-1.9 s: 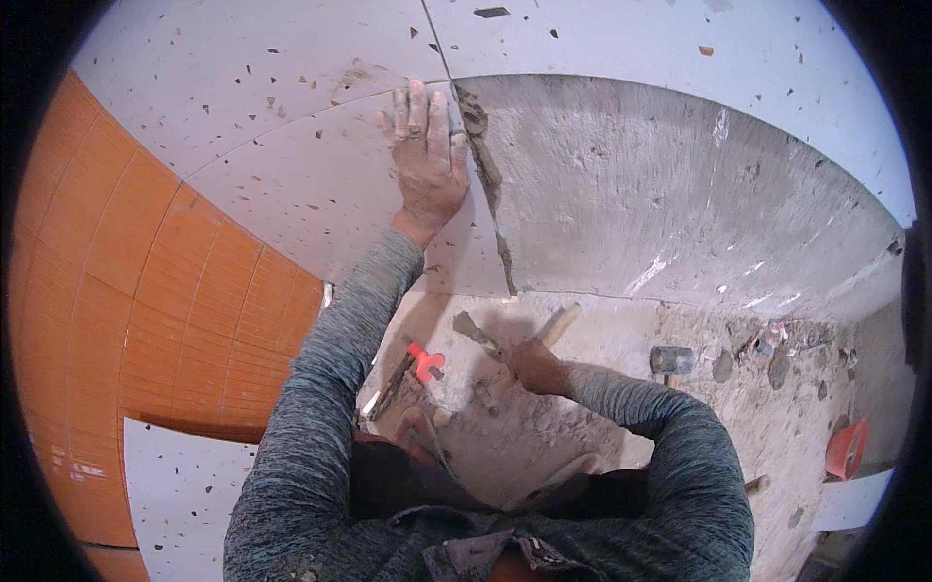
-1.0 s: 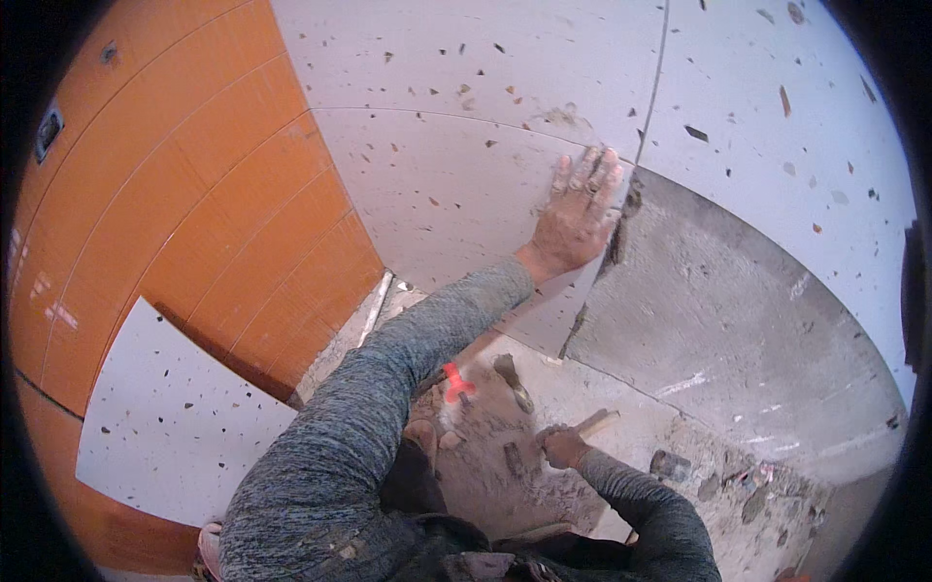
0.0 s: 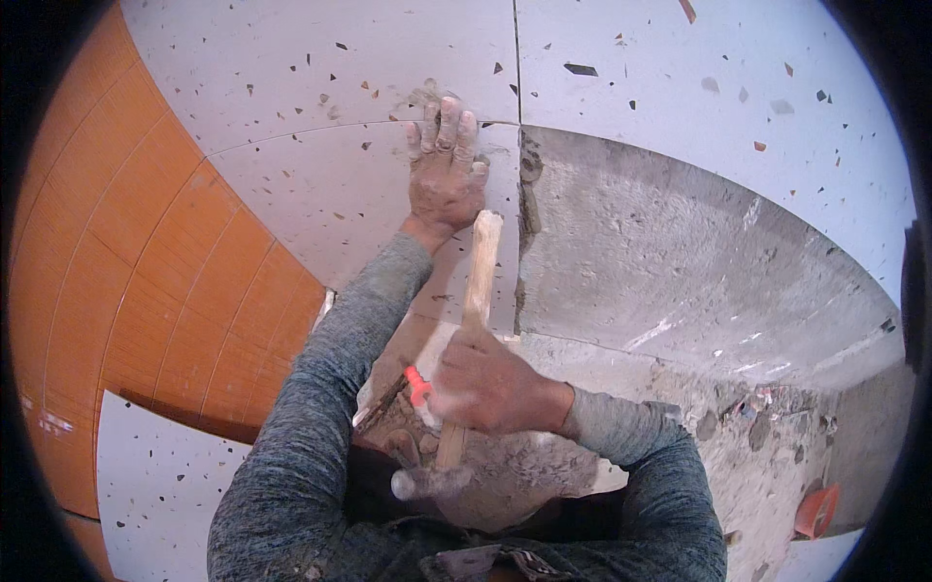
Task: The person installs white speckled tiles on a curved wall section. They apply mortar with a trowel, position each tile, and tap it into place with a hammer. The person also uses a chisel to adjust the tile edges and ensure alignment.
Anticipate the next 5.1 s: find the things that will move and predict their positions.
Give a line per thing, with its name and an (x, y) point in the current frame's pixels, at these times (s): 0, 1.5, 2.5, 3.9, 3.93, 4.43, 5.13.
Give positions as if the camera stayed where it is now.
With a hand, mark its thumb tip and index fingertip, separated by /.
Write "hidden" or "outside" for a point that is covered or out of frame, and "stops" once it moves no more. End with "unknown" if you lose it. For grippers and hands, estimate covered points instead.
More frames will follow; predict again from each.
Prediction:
metal hammer with pale wooden handle: (466, 364) (658, 341) (710, 290) (645, 494) (650, 497) (688, 493) (706, 416)
rubber mallet with orange wooden handle: (655, 437) (655, 437) (655, 437) (655, 437) (655, 437) (659, 442) (564, 363)
left hand: (485, 164)/(468, 113) (493, 165)/(489, 120) (521, 178)/(517, 139) (630, 456)/(638, 451) (638, 462)/(646, 458) (649, 465)/(659, 459) (579, 349)/(576, 344)
right hand: (453, 398)/(450, 389) (597, 311)/(624, 341) (654, 296)/(695, 287) (667, 472)/(663, 472) (669, 478)/(668, 475) (713, 463)/(709, 466) (717, 396)/(715, 381)

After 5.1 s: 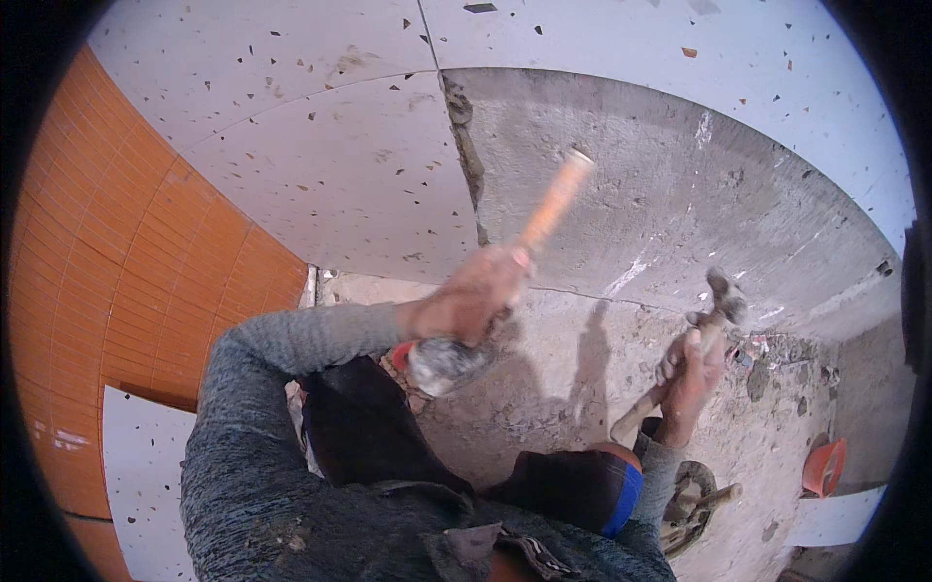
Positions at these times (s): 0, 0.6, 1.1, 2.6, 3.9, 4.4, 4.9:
metal hammer with pale wooden handle: (687, 355) (609, 270) (559, 215) (525, 199) (505, 202) (512, 209) (526, 213)
rubber mallet with orange wooden handle: (495, 288) (430, 241) stops
left hand: (525, 281)/(528, 279) (419, 165)/(456, 206) (422, 160)/(454, 201) (412, 166)/(444, 204) (420, 159)/(451, 197) (409, 165)/(444, 202) (419, 164)/(453, 204)
right hand: (695, 331)/(692, 316) (623, 248)/(619, 230) (561, 173)/(572, 175) (506, 174)/(508, 176) (492, 175)/(496, 176) (495, 177)/(495, 179) (509, 177)/(519, 173)

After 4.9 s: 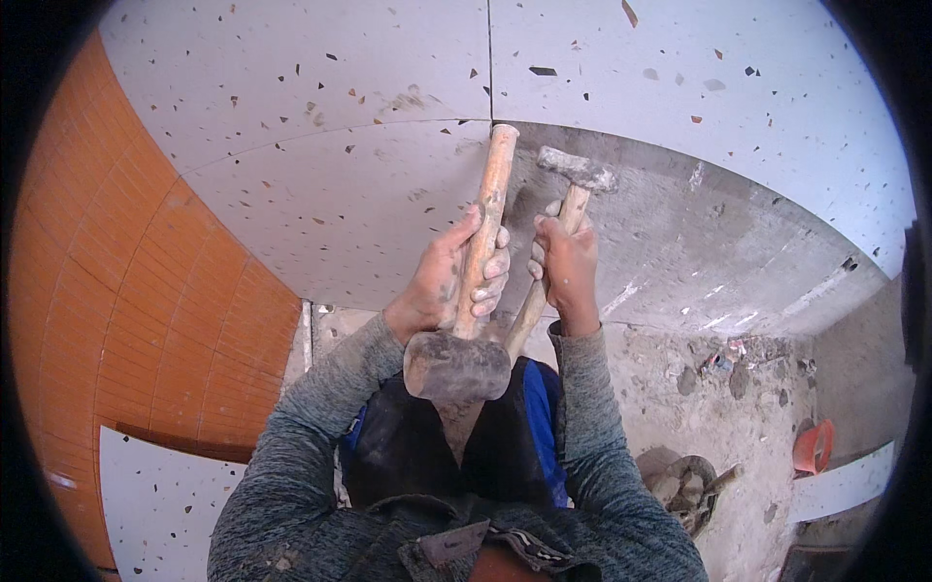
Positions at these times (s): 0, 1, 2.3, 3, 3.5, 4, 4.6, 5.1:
metal hammer with pale wooden handle: (553, 250) (552, 334) (531, 313) (538, 346) (515, 339) (540, 337) (556, 355) (598, 408)
rubber mallet with orange wooden handle: (475, 271) (462, 321) (461, 321) (468, 330) (468, 332) (462, 330) (461, 332) (474, 333)
left hand: (470, 206)/(504, 243) (475, 266)/(485, 304) (472, 261)/(485, 295) (482, 279)/(487, 313) (481, 282)/(490, 311) (476, 281)/(483, 312) (480, 281)/(484, 315) (505, 290)/(500, 328)
right hand: (540, 219)/(547, 214) (559, 292)/(562, 299) (522, 279)/(522, 288) (540, 306)/(539, 315) (527, 303)/(528, 310) (529, 307)/(530, 312) (554, 323)/(555, 327) (593, 383)/(592, 392)

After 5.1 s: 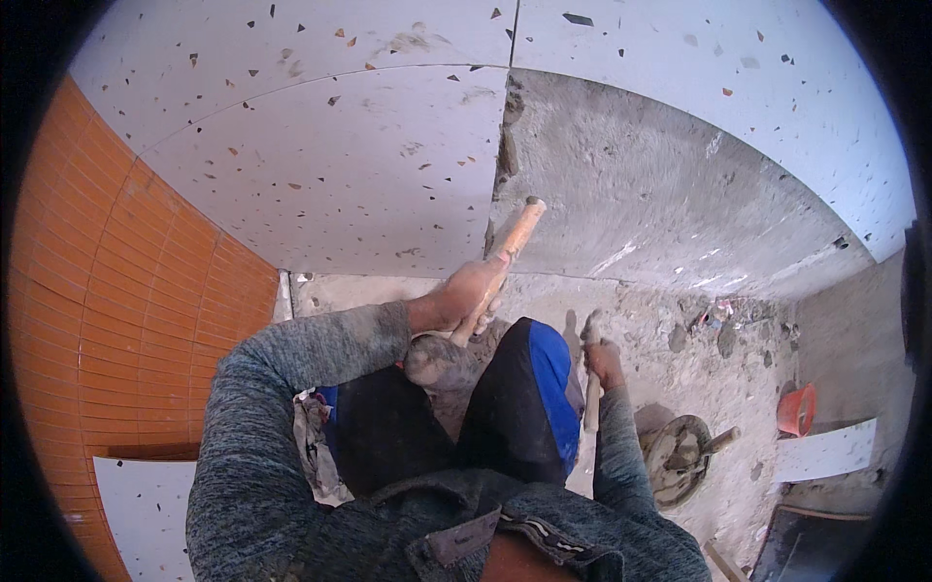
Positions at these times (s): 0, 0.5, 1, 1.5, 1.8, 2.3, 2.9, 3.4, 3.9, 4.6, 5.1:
metal hammer with pale wooden handle: (594, 367) hidden hidden hidden (570, 390) hidden hidden hidden hidden hidden hidden
rubber mallet with orange wooden handle: (478, 303) (497, 289) (437, 323) (409, 374) (396, 371) (396, 371) (396, 371) (396, 371) hidden hidden hidden
small mortar-covered putty knife: hidden hidden hidden (447, 316) (447, 316) (451, 318) (493, 324) (527, 302) (508, 306) (466, 317) (477, 297)
left hand: (505, 253)/(500, 293) (531, 272)/(518, 294) (465, 328)/(446, 334) (403, 389)/(395, 375) (384, 400)/(376, 383) (387, 257)/(363, 216) (476, 137)/(416, 85) (479, 123)/(409, 83) outside (180, 32)/(185, 21) outside
right hand: (586, 341)/(585, 349) (579, 401)/(582, 399) (581, 422)/(586, 416) (531, 328)/(529, 315) (478, 319)/(470, 307) (453, 332)/(462, 324) (495, 333)/(496, 339) (524, 303)/(519, 323) (500, 312)/(498, 304) (463, 316)/(459, 322) (477, 298)/(470, 303)

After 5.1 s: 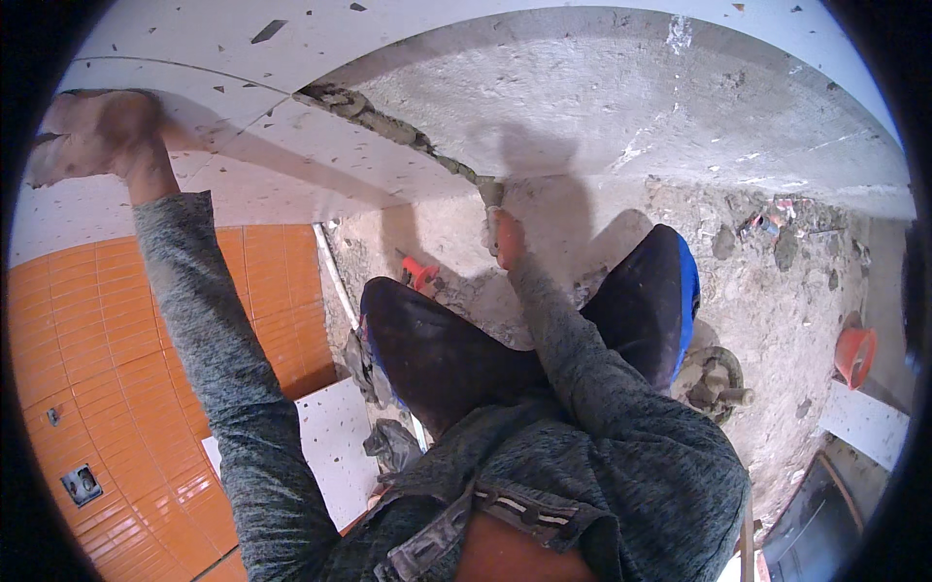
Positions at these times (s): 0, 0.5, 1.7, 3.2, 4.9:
small mortar-covered putty knife: (492, 211) (475, 218) (424, 193) (322, 177) (421, 185)
left hand: (96, 124)/(96, 127) (127, 128)/(122, 124) (160, 73)/(132, 73) unknown
right hand: (494, 210)/(490, 215) (480, 222)/(472, 227) (402, 206)/(398, 217) (289, 205)/(339, 156) (444, 197)/(442, 164)

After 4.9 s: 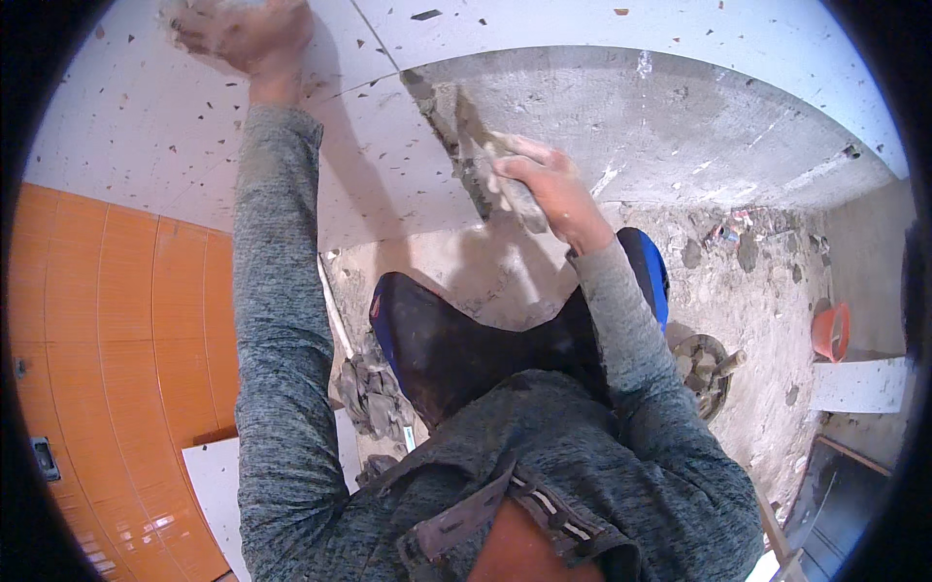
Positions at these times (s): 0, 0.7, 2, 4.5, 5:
small mortar-covered putty knife: (484, 153) (481, 214) (449, 165) hidden (706, 461)
right hand: (498, 165)/(487, 151) (490, 207)/(477, 209) (460, 163)/(444, 160) (636, 449)/(651, 444) (692, 448)/(693, 451)

